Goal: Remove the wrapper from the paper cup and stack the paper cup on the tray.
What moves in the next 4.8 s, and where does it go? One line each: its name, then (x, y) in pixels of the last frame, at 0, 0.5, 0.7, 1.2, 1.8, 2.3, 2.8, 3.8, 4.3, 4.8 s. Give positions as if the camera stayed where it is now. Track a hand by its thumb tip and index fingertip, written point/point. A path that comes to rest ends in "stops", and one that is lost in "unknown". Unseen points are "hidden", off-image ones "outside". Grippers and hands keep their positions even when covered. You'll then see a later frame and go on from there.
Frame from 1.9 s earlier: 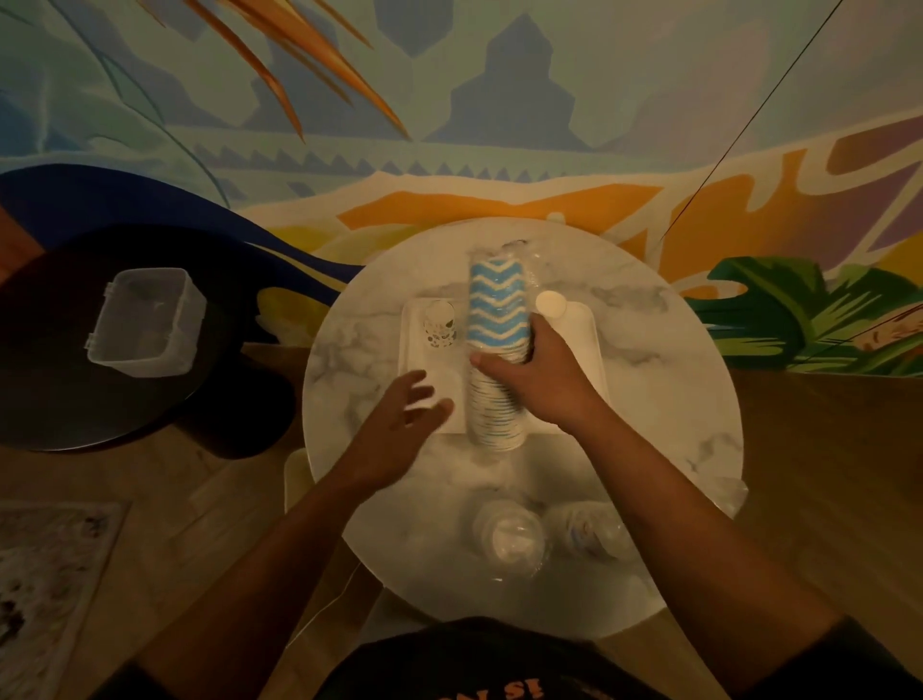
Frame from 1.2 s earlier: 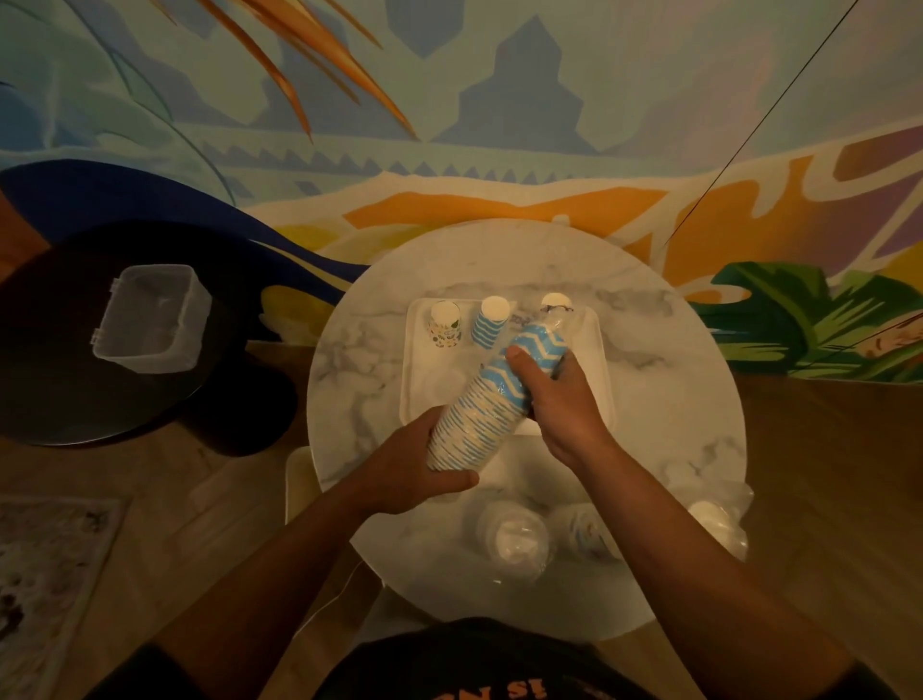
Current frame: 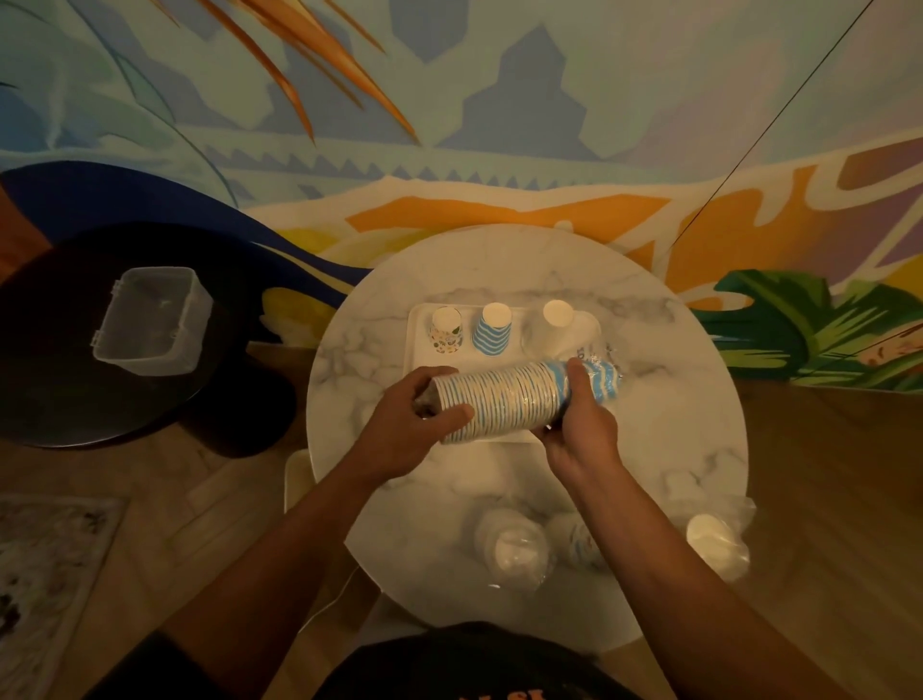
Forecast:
stack of blue chevron paper cups: (519, 397) (500, 389) (468, 399) (463, 398) (477, 385) (463, 391) (434, 371) (432, 378) (424, 373) (424, 379)
clear plastic cup wrapper: (528, 395) (508, 389) (477, 402) (467, 402) (482, 389) (469, 396) (447, 385) (454, 398) (439, 388) (445, 403)
left hand: (471, 412)/(454, 377) (462, 380)/(428, 360) (416, 382)/(404, 355) (436, 340)/(425, 337) (457, 346)/(452, 341) (448, 347)/(443, 335) (474, 392)/(473, 375) (457, 371)/(451, 357) (401, 328)/(424, 342) (387, 321)/(419, 338)
right hand: (562, 364)/(554, 372) (550, 362)/(552, 371) (536, 380)/(620, 338) (465, 450)/(484, 377) (477, 435)/(497, 373) (457, 443)/(479, 380) (439, 435)/(462, 381) (436, 437)/(475, 357) (442, 423)/(455, 351) (469, 471)/(467, 372)

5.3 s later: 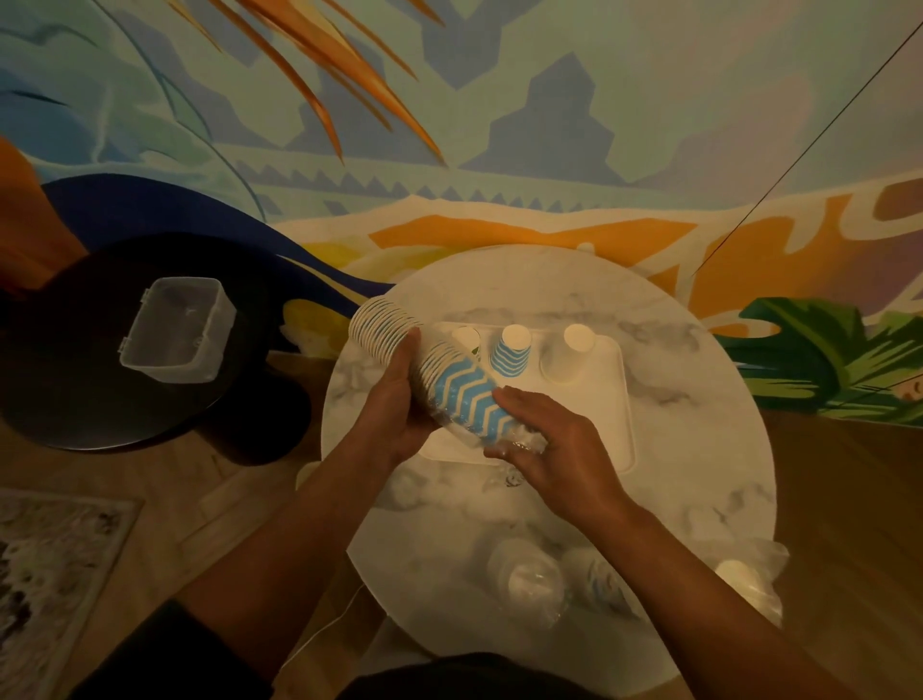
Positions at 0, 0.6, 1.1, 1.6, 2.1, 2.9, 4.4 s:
stack of blue chevron paper cups: (433, 367) (438, 357) (438, 341) (486, 353) (511, 360) (520, 425) (496, 419)
clear plastic cup wrapper: (473, 404) (465, 392) (461, 383) (456, 420) (438, 365) (457, 387) (392, 422)
left hand: (419, 333)/(449, 352) (447, 333)/(464, 357) (473, 367)/(491, 375) (479, 425)/(482, 394) (443, 369)/(420, 331) (442, 347)/(457, 355) (399, 389)/(395, 388)
right hand: (487, 452)/(496, 390) (456, 440)/(472, 366) (456, 432)/(475, 366) (527, 320)/(573, 277) (562, 349)/(566, 326) (480, 405)/(500, 386) (487, 444)/(493, 391)

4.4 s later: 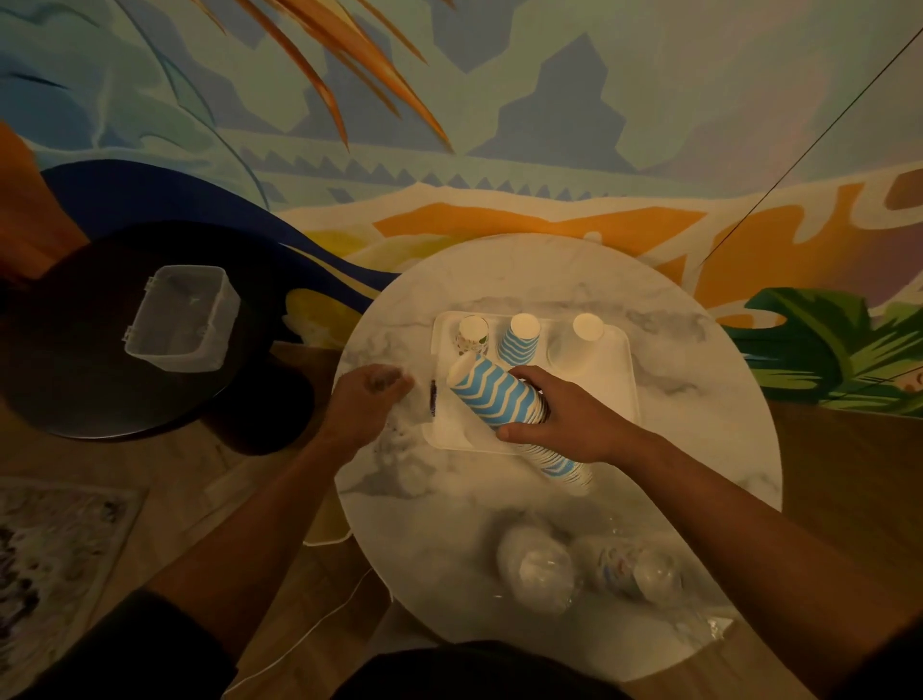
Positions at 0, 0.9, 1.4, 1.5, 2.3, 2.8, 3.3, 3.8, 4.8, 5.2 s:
stack of blue chevron paper cups: (508, 408) (517, 423) (564, 421) (571, 422) (619, 454) (604, 475) (533, 468) (503, 470) (592, 513) (592, 513)
stack of floral paper cups: (632, 569) (632, 569) (632, 569) (632, 569) (632, 569) (632, 569) (632, 569) (632, 569) (632, 558) (637, 510)
clear plastic cup wrapper: (404, 411) (394, 474) (417, 486) (430, 489) (485, 530) stops
clear plastic cup wrapper: (649, 574) (649, 574) (649, 574) (649, 574) (649, 574) (649, 574) (649, 574) (649, 574) (647, 564) (654, 515)
left hand: (409, 378)/(404, 377) (411, 439)/(379, 430) (395, 441)/(372, 444) (408, 452)/(381, 446) (439, 453)/(412, 430) (520, 467)/(513, 433) (529, 460)/(526, 422) (497, 454)/(500, 417) (645, 608)/(639, 527) (657, 552)/(643, 490)
right hand: (499, 433)/(504, 380) (511, 451)/(517, 401) (553, 446)/(557, 395) (558, 446)/(561, 395) (598, 481)/(606, 424) (594, 511)/(587, 445) (523, 498)/(516, 435) (509, 501)/(499, 428) (661, 602)/(636, 529) (659, 535)/(645, 472)

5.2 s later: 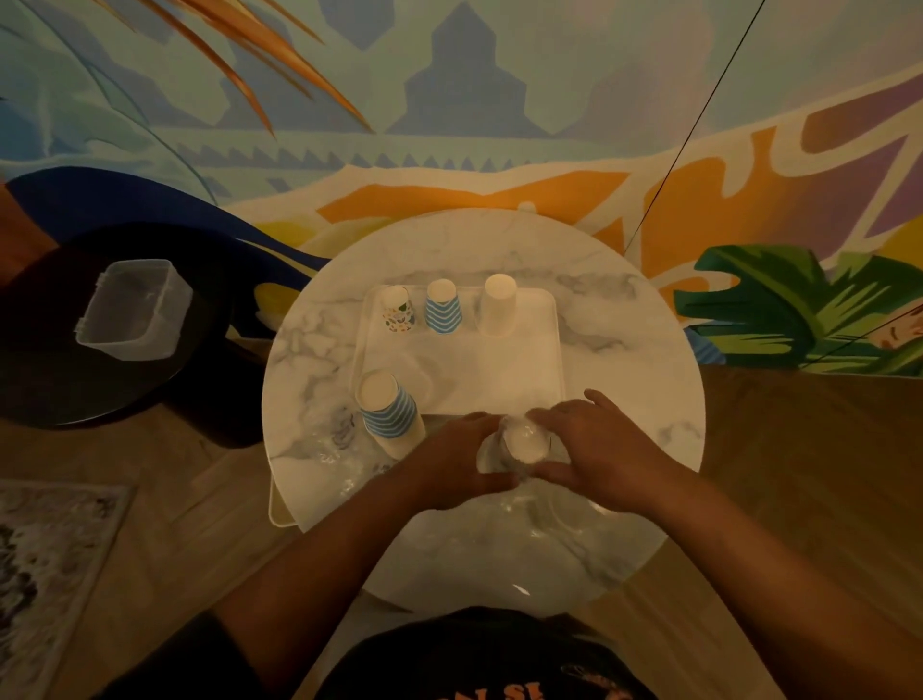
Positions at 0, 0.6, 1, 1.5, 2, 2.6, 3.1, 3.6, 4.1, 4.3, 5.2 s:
stack of floral paper cups: (518, 446) (502, 377) (480, 311) (462, 347) (468, 360) (505, 320) (500, 303) (464, 303) (456, 290) (470, 290) (468, 261)
clear plastic cup wrapper: (522, 445) (506, 374) (475, 307) (462, 347) (468, 360) (506, 320) (509, 295) (465, 304) (457, 292) (466, 295) (474, 288)
left hand: (526, 480)/(522, 426) (522, 386)/(496, 349) (458, 294)/(462, 288) (393, 271)/(404, 277) (406, 272)/(421, 286) (469, 301)/(463, 306) (473, 342)/(450, 318) (400, 247)/(386, 269) (393, 254)/(432, 269) (397, 234)/(428, 245) (422, 276)/(431, 256)
right hand: (523, 462)/(521, 408) (538, 352)/(529, 321) (514, 372)/(520, 321) (478, 396)/(484, 363) (445, 364)/(452, 353) (495, 239)/(515, 225) (536, 241)/(567, 245) (510, 305)/(530, 295) (460, 333)/(475, 287) (474, 328)/(492, 283) (476, 301)/(491, 267)

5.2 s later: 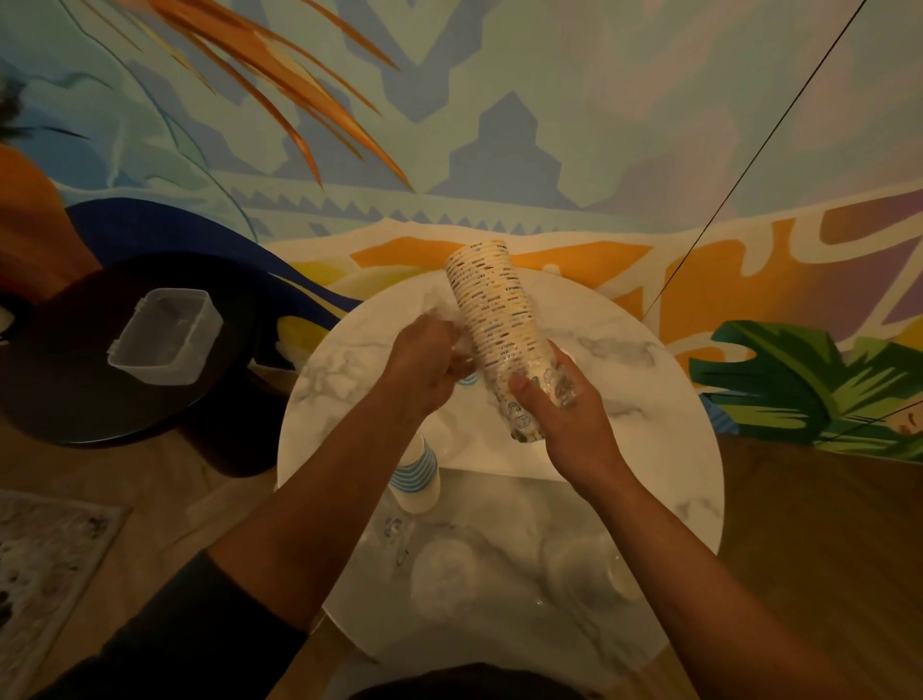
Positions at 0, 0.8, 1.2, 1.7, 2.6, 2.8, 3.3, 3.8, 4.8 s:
stack of floral paper cups: (508, 332) (467, 315) (484, 352) (531, 491) (481, 479) stops
clear plastic cup wrapper: (508, 354) (509, 347) (523, 384) (555, 497) (487, 474) (487, 469) (498, 454) (489, 426) (404, 384)
left hand: (459, 339)/(469, 320) (492, 299)/(481, 307) (511, 350)/(510, 355) (534, 451)/(560, 467) (461, 451)/(484, 450) (458, 441)/(488, 448) (484, 464)/(469, 439) (509, 454)/(474, 382) (336, 411)/(341, 396)
right hand: (515, 372)/(528, 338) (497, 332)/(514, 329) (513, 382)/(528, 347) (531, 491)/(518, 460) (454, 447)/(462, 434) (459, 452)/(471, 453) (473, 430)/(485, 442) (477, 373)/(501, 370) (488, 358)/(484, 350)

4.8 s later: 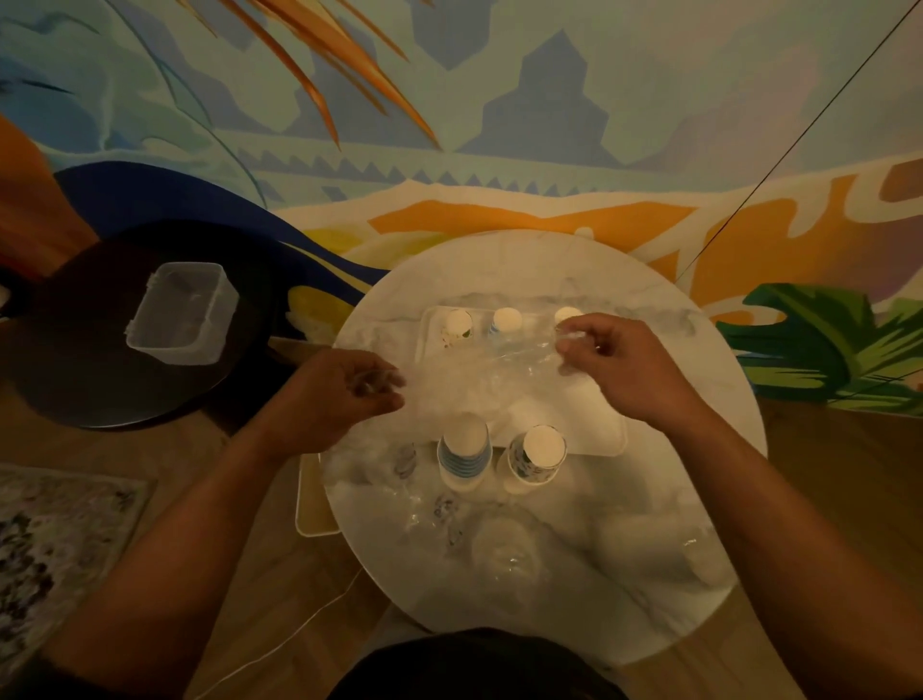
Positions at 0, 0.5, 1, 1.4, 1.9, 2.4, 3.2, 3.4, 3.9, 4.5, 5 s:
clear plastic cup wrapper: (476, 375) (489, 401) (392, 397) (356, 435) (369, 454) (352, 435) (359, 422) (360, 420) stops
left hand: (400, 403)/(404, 387) (410, 431)/(412, 368) (379, 397)/(373, 381) (366, 390)/(353, 385) (392, 415)/(359, 395) (383, 394)/(338, 376) (348, 393)/(340, 375) (365, 384)/(340, 363) (400, 382)/(394, 349) (573, 482)/(584, 450) (688, 529)/(663, 498)
right hand: (558, 343)/(553, 333) (575, 374)/(574, 386) (519, 339)/(523, 322) (500, 370)/(499, 345) (514, 375)/(514, 353) (527, 377)/(525, 355) (529, 388)/(526, 366) (530, 390)/(529, 367) (537, 393)/(536, 370) (637, 453)/(632, 413) (712, 604)/(698, 483)

